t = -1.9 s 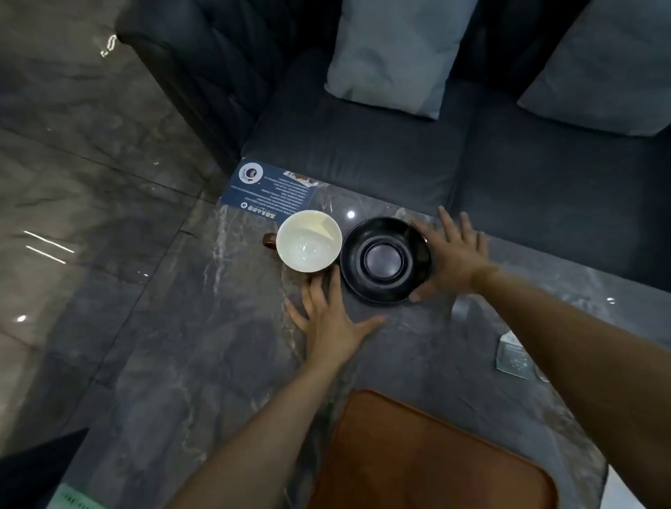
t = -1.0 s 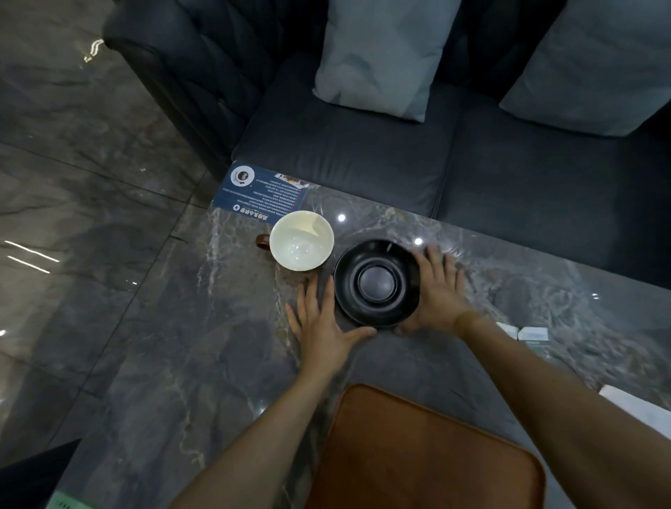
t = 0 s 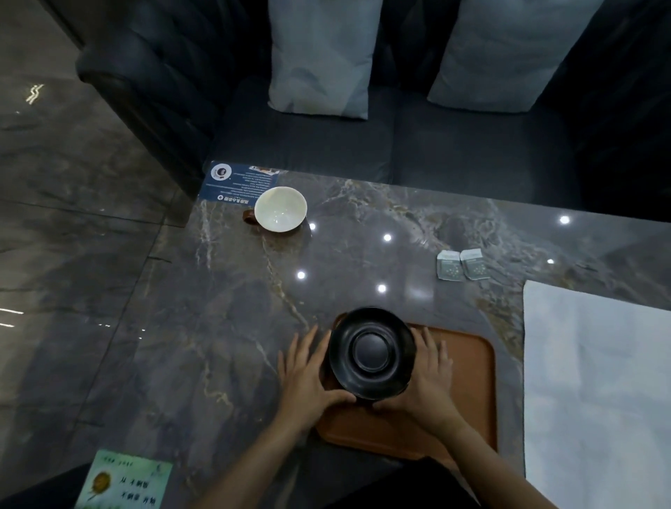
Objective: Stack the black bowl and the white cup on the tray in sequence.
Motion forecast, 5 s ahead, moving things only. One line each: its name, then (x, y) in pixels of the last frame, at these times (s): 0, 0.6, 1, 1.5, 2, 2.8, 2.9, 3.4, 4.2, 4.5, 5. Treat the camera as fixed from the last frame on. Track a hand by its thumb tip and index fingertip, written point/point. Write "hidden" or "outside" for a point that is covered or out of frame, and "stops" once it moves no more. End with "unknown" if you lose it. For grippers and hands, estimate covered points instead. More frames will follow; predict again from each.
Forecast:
black shallow bowl (saucer): (371, 354) (367, 380) stops
white cup with brown handle: (280, 210) (280, 210) (280, 210) (280, 210) (280, 210) (280, 210) (280, 210) (280, 210) (283, 212) (297, 236) (345, 296)
left hand: (358, 399)/(327, 331) (349, 423)/(324, 352) (345, 421)/(321, 353) (345, 421)/(320, 353) (345, 418)/(320, 353) (287, 346)/(285, 336) (268, 321)/(266, 315) (243, 236)/(239, 223) (255, 220)/(254, 217) (269, 244)/(267, 239) (311, 303)/(310, 299)
right hand: (370, 409)/(412, 333) (361, 433)/(412, 361) (373, 432)/(410, 362) (373, 434)/(410, 362) (373, 432)/(410, 360) (394, 337)/(402, 326) (383, 317)/(392, 304) (315, 254)/(326, 217) (286, 245)/(301, 198) (297, 270)/(313, 217) (347, 338)/(365, 274)

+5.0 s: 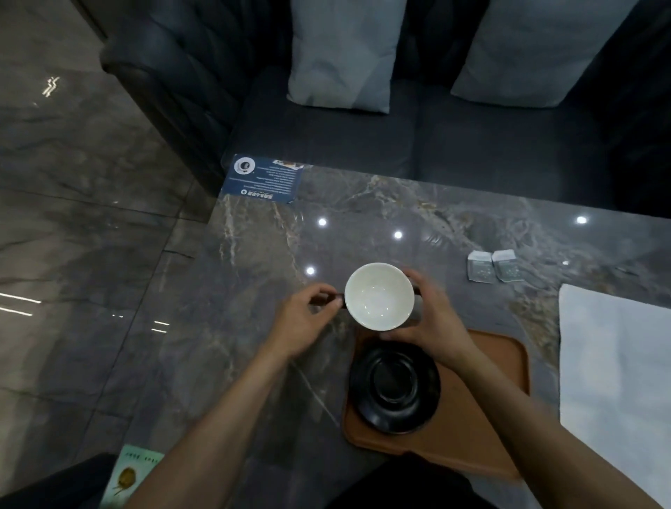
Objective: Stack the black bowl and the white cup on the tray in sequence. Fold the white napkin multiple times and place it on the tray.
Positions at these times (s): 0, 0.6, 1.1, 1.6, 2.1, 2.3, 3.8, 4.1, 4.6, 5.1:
white cup with brown handle: (379, 297) (404, 374) (403, 383) stops
white cloth napkin: (619, 383) (619, 383) (619, 383) (619, 383) (619, 383) (619, 383) (619, 383) (619, 383) (619, 383) outside
left hand: (341, 304)/(340, 299) (363, 375)/(363, 370) (361, 376)/(361, 370) (361, 381)/(352, 368) (360, 382)/(350, 373) (360, 383)/(350, 374) outside outside outside outside
right hand: (380, 342)/(398, 275) (405, 416)/(423, 346) (400, 429)/(423, 356) (398, 431)/(423, 357) (399, 431)/(424, 358) (400, 431)/(425, 357) outside outside outside outside

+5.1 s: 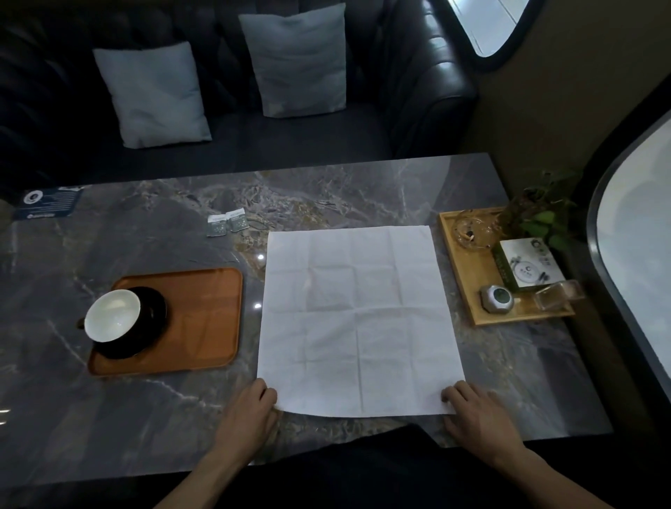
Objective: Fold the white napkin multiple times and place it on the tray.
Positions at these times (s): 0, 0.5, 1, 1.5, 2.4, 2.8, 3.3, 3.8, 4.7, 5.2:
white cloth napkin: (356, 317) (358, 331) (358, 345) (361, 326) (358, 298) (357, 298) (354, 289) (348, 277) stops
left hand: (266, 426)/(264, 418) (254, 436)/(258, 432) (250, 434)/(257, 430) (255, 345)/(266, 339) (272, 263)/(276, 264) (273, 266)/(271, 265) (274, 265)/(269, 258) (349, 319)/(349, 297) (301, 315)/(296, 288) (292, 306)/(281, 284)
right hand: (457, 429)/(455, 416) (470, 456)/(461, 432) (473, 420)/(466, 420) (468, 325)/(461, 323) (437, 252)/(431, 253) (429, 252)/(426, 255) (421, 258)/(421, 240) (369, 323)/(376, 297) (387, 312)/(390, 284) (403, 301)/(410, 276)

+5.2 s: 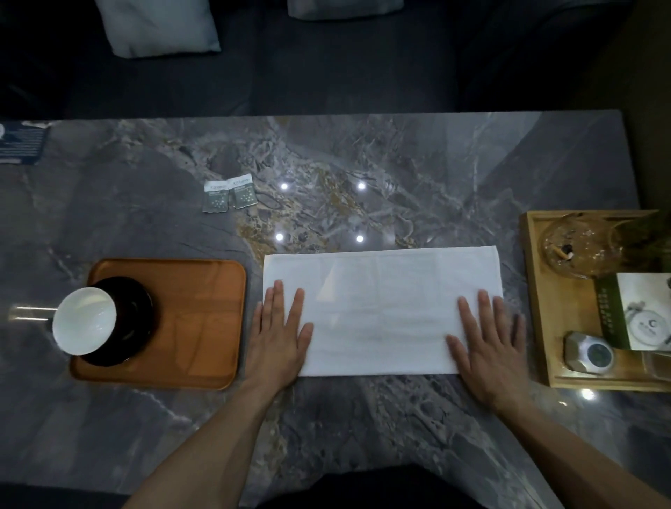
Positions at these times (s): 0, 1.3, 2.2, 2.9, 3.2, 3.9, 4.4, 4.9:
white cloth napkin: (382, 313) (361, 324) (418, 318) (405, 309) (398, 310) stops
left hand: (306, 323)/(294, 290) (246, 291)/(247, 294) (423, 304)/(413, 304) (457, 313)/(448, 304) (458, 312)/(446, 303) (437, 334)/(436, 319) (377, 350)/(379, 332) (390, 321)/(382, 285)
right hand: (452, 336)/(467, 300) (445, 383)/(457, 343) (464, 394)/(481, 350) (464, 392)/(474, 351) (463, 392)/(473, 352) (462, 392)/(473, 351) (464, 351)/(468, 326) (400, 325)/(406, 290)

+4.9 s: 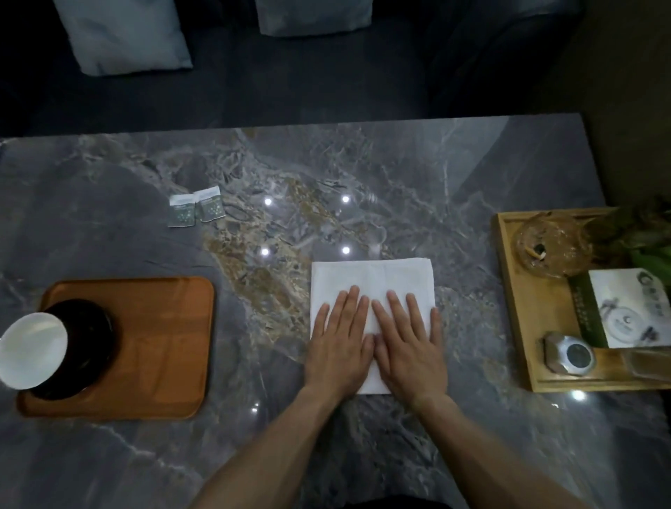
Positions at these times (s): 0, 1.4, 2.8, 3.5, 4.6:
white cloth napkin: (372, 320) (372, 320) (375, 330) (377, 358) (376, 360)
left hand: (368, 333)/(357, 296) (327, 350)/(312, 309) (322, 278)/(321, 274) (315, 335)/(314, 329) (313, 397)/(312, 388)
right hand: (378, 337)/(383, 300) (374, 345)/(383, 305) (409, 285)/(407, 267) (436, 332)/(432, 326) (433, 405)/(432, 385)

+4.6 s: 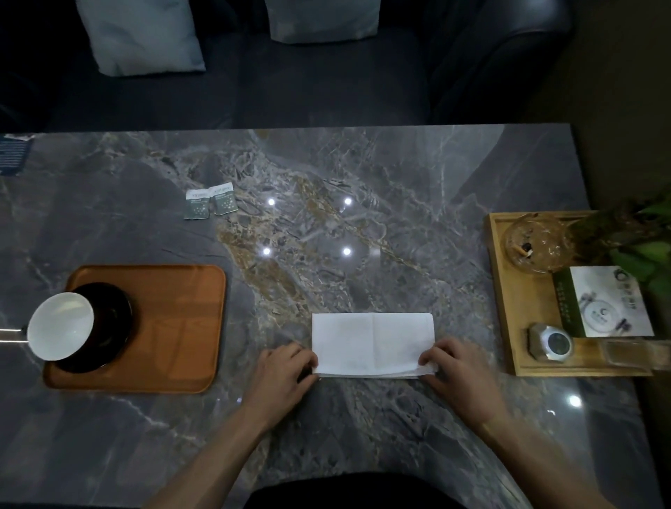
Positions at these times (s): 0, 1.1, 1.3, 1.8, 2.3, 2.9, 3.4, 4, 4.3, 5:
white cloth napkin: (373, 344) (372, 342) (372, 342) (372, 342) (373, 344) (347, 354) (360, 362) (358, 349) stops
left hand: (315, 375)/(314, 367) (366, 342)/(359, 307) (367, 343)/(359, 307) (339, 345)/(326, 303) (326, 345)/(318, 310) (296, 349)/(295, 340) (344, 356)/(335, 331) (395, 355)/(381, 329) (395, 351)/(383, 327) (387, 365)/(383, 336)
right hand: (425, 385)/(424, 367) (376, 343)/(382, 307) (376, 343)/(381, 307) (392, 349)/(409, 307) (419, 383)/(432, 340) (395, 413)/(406, 372) (384, 429)/(408, 362) (384, 438)/(401, 367) (383, 437)/(400, 367) (387, 430)/(402, 368)

